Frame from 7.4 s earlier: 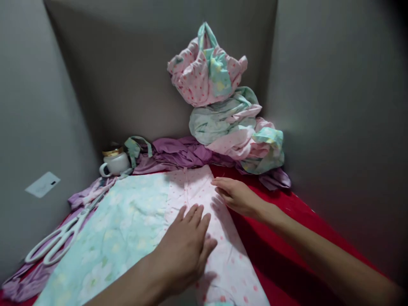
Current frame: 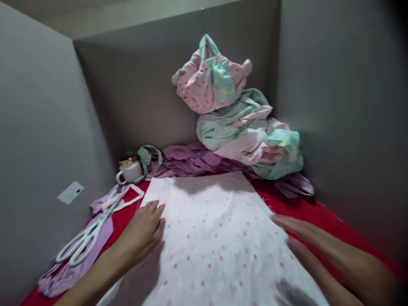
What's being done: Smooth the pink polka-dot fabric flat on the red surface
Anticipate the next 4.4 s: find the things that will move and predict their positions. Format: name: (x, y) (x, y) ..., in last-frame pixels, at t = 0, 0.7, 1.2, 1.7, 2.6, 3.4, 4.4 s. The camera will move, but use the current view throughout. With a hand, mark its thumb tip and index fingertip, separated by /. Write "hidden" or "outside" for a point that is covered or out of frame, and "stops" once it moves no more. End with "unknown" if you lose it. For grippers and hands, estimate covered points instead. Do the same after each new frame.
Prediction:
pink polka-dot fabric: (214, 242) (206, 254) (194, 250) (202, 232) (210, 232) (203, 233) (203, 229)
left hand: (162, 216)/(165, 205) (163, 227)/(160, 212) (168, 193)/(165, 183) (166, 189)/(162, 182) (166, 188)/(162, 182) (141, 181)/(144, 178) (150, 185)/(154, 184)
right hand: (288, 246)/(271, 220) (207, 197)/(210, 187) (212, 182)/(213, 178) (224, 176)/(223, 172) (257, 183)/(262, 189) (242, 171)/(248, 174) (238, 171)/(239, 168)

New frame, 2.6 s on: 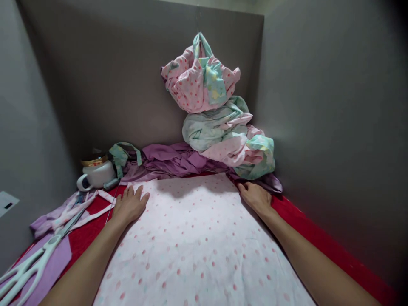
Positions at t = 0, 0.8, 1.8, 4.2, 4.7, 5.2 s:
pink polka-dot fabric: (198, 238) (190, 240) (190, 236) (185, 252) (188, 259) (185, 236)
left hand: (147, 194)/(141, 186) (114, 187)/(118, 183) (127, 191)/(130, 190) outside outside unknown
right hand: (239, 185)/(243, 189) (226, 173)/(230, 176) (222, 173)/(222, 170) (224, 176)/(227, 174) (184, 186)/(181, 182) (112, 240)/(119, 220)

